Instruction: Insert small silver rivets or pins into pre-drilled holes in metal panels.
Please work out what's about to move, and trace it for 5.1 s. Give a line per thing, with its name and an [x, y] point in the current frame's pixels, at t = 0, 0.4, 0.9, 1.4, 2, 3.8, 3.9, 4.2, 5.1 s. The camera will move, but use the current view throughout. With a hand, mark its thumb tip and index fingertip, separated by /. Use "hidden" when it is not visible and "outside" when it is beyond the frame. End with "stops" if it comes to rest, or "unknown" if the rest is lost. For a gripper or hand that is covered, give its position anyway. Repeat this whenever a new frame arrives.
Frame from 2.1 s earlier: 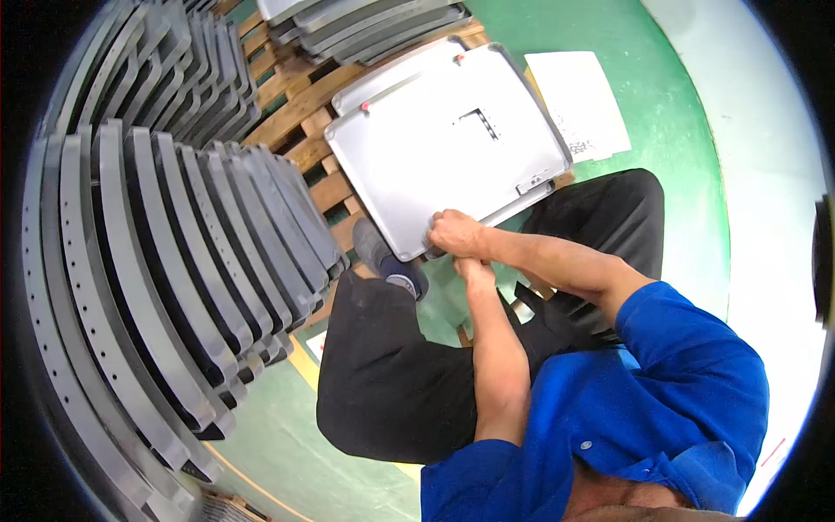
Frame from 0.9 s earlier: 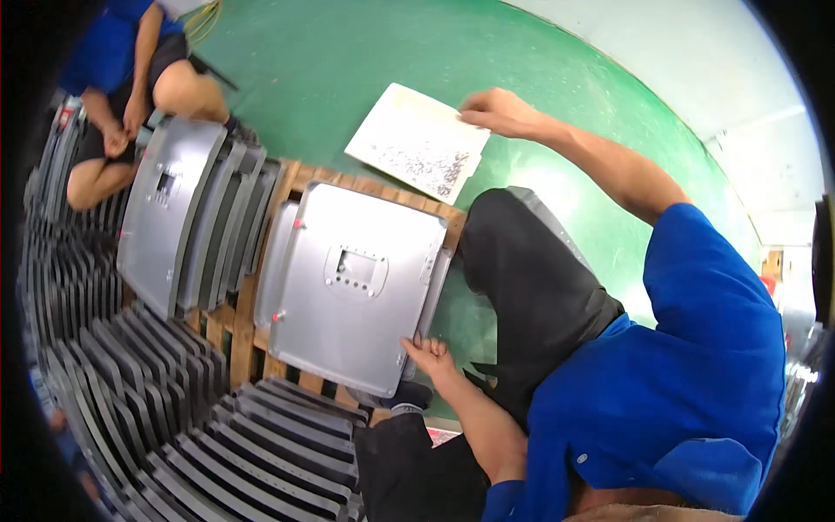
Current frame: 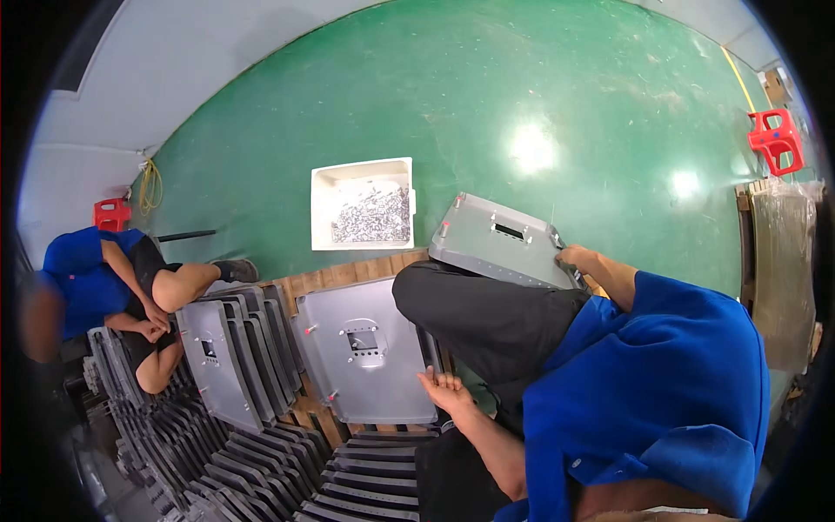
gray metal panel with square cutout: [502, 241] [507, 237] [435, 224] [360, 381] [359, 378] [366, 420] stops
left hand: [414, 376]/[430, 369] [406, 395]/[419, 383] [330, 370]/[367, 339] [379, 424]/[384, 409] [384, 417]/[397, 410] outside outside unknown
right hand: [561, 268]/[554, 261] [566, 237]/[570, 238] [498, 154]/[501, 154] [336, 298]/[338, 291] [337, 319]/[334, 312] [357, 442]/[364, 439] [356, 436]/[363, 432] [375, 420]/[381, 418] [376, 421]/[378, 421]

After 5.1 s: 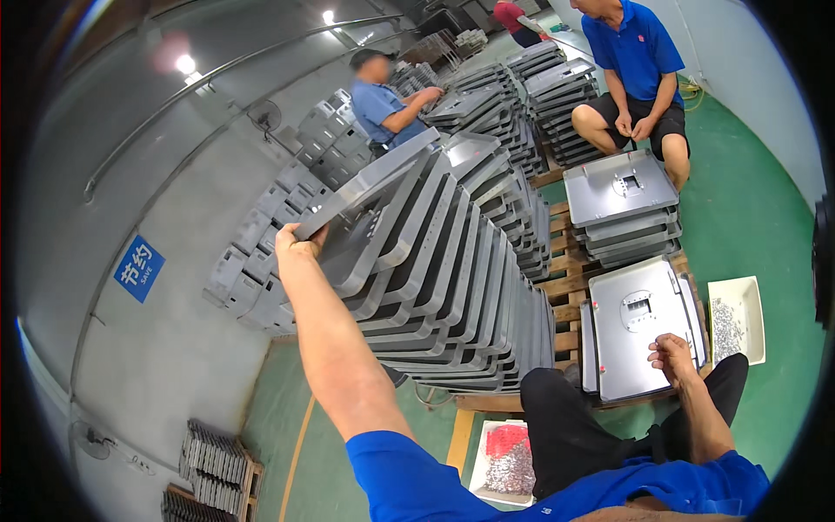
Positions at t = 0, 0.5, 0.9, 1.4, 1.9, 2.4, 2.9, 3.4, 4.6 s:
gray metal panel with square cutout: [368, 183] [353, 124] [432, 85] [664, 225] [656, 317] [644, 335] [643, 337] [643, 333] [690, 296]
left hand: [298, 221]/[307, 220] [288, 194]/[294, 184] [388, 132]/[381, 123] [651, 267]/[638, 243] [653, 365]/[651, 357] [649, 383]/[650, 380] [657, 384]/[658, 388] [666, 372]/[667, 389] [309, 278]/[311, 275]
right hand: [661, 339]/[659, 341] [661, 327]/[660, 331] [714, 242]/[706, 239] [761, 251]/[753, 248] [724, 308]/[720, 313] [703, 314]/[702, 318] [703, 314]/[703, 317] [711, 313]/[711, 310] [496, 185]/[492, 192]

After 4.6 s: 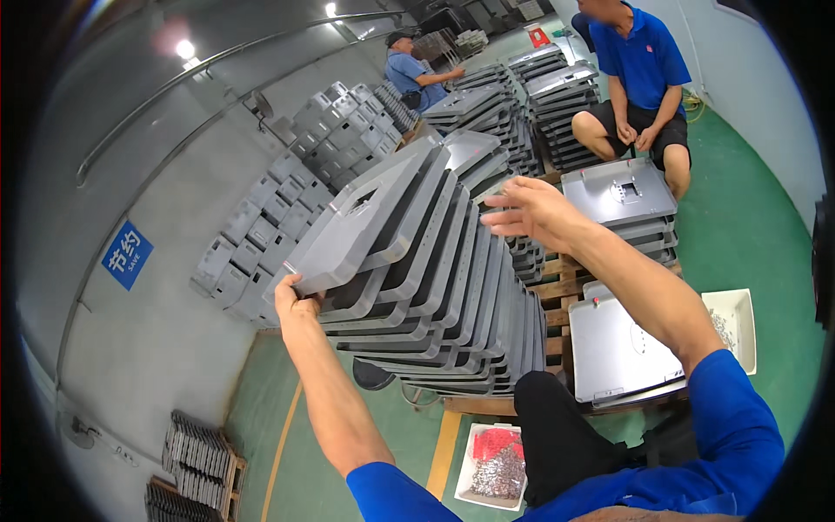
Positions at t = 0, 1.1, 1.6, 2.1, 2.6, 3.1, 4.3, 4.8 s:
gray metal panel with square cutout: [361, 215] [539, 178] [671, 281] [636, 336] [629, 341] stops
left hand: [297, 273]/[299, 270] [514, 297]/[500, 258] [649, 365]/[643, 338] [639, 410]/[639, 407] [646, 405]/[645, 407] stops
right hand: [504, 183]/[497, 191] [653, 223]/[645, 223] [729, 318]/[723, 319] [689, 327]/[687, 330] [679, 322]/[678, 325] [685, 323]/[686, 324] [687, 356]/[684, 353] [685, 359]/[685, 357]

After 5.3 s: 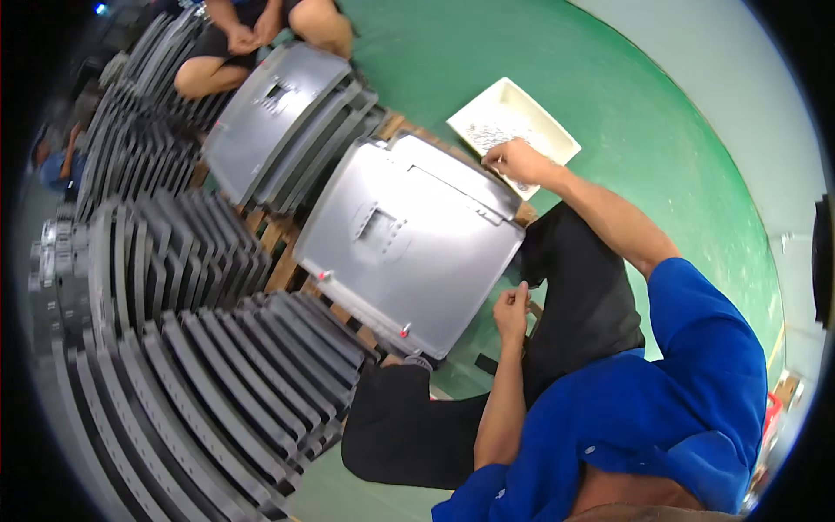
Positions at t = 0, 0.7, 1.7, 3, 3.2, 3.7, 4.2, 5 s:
handful of small silver rivets: hidden hidden [526, 151] [474, 286] [482, 309] [493, 312] [497, 318] [488, 298]
left hand: [522, 283]/[525, 295] [538, 299]/[535, 296] [502, 258]/[508, 262] [449, 250]/[465, 240] [454, 262]/[465, 252] [471, 286]/[482, 261] [479, 297]/[488, 295] [467, 280]/[482, 279]
right hand: [498, 165]/[487, 161] [522, 179]/[507, 172] [525, 150]/[519, 153] [503, 299]/[495, 293] [506, 317]/[494, 311] [526, 304]/[525, 287] [525, 308]/[512, 293] [505, 206]/[503, 201]

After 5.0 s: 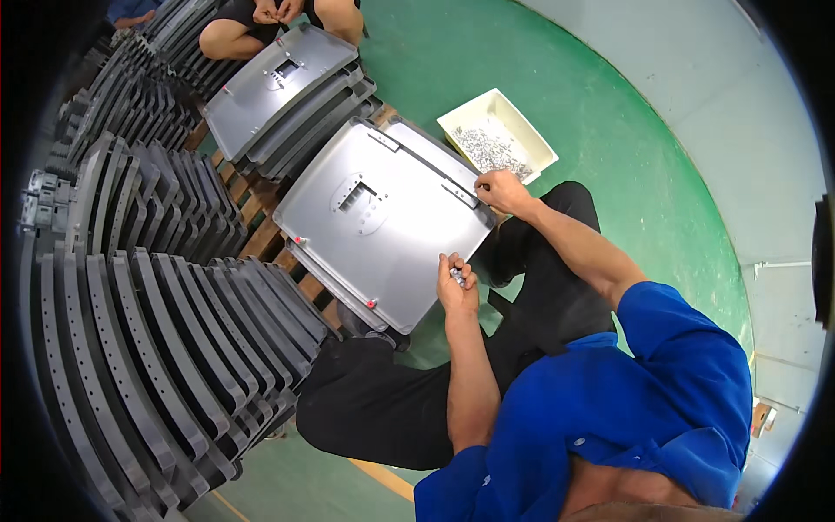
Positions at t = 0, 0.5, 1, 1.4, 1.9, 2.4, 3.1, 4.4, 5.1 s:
handful of small silver rivets: [458, 275] [460, 276] [458, 273] [460, 271] [450, 268] [419, 265] [437, 271] [444, 260] [427, 246]
left hand: [440, 255]/[453, 256] [444, 256]/[455, 261] [442, 254]/[455, 255] [446, 252]/[459, 253] [428, 252]/[446, 251] [392, 255]/[407, 237] [418, 253]/[433, 239] [430, 244]/[436, 242] [411, 231]/[419, 233]
right hand: [481, 191]/[479, 187] [469, 194]/[473, 195] [465, 198]/[471, 199] [467, 198]/[472, 198] [465, 195]/[469, 195] [415, 247]/[395, 240] [451, 271]/[438, 259] [441, 243]/[435, 235] [416, 148]/[413, 146]

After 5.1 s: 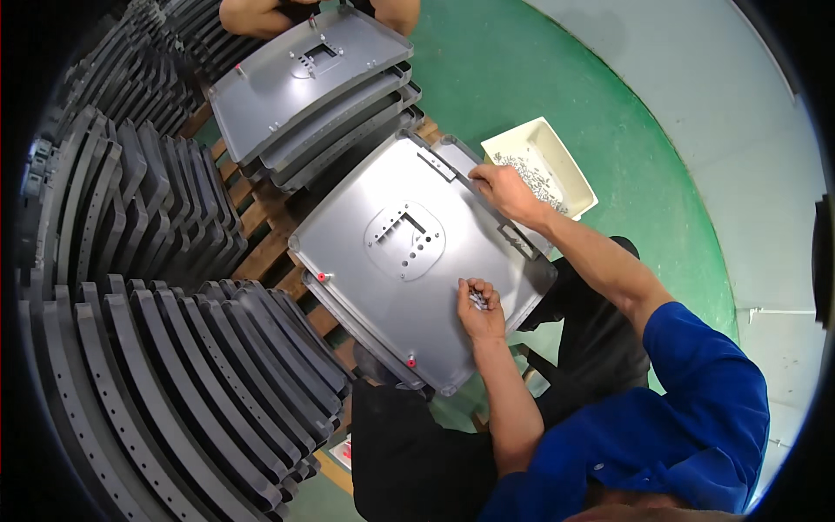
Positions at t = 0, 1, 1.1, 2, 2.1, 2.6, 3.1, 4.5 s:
handful of small silver rivets: [479, 300] [472, 296] [473, 297] [474, 297] [475, 295] [474, 297] [475, 299] [457, 295]
left hand: [461, 280]/[471, 284] [453, 280]/[468, 284] [453, 281]/[467, 284] [454, 281]/[468, 283] [454, 281]/[469, 284] [454, 281]/[469, 284] [454, 283]/[469, 285] [429, 286]/[453, 268]
right hand: [479, 183]/[474, 178] [451, 167]/[451, 166] [449, 167]/[449, 166] [446, 169]/[447, 167] [448, 167]/[448, 165] [449, 166]/[448, 164] [447, 169]/[446, 165] [445, 216]/[434, 207]

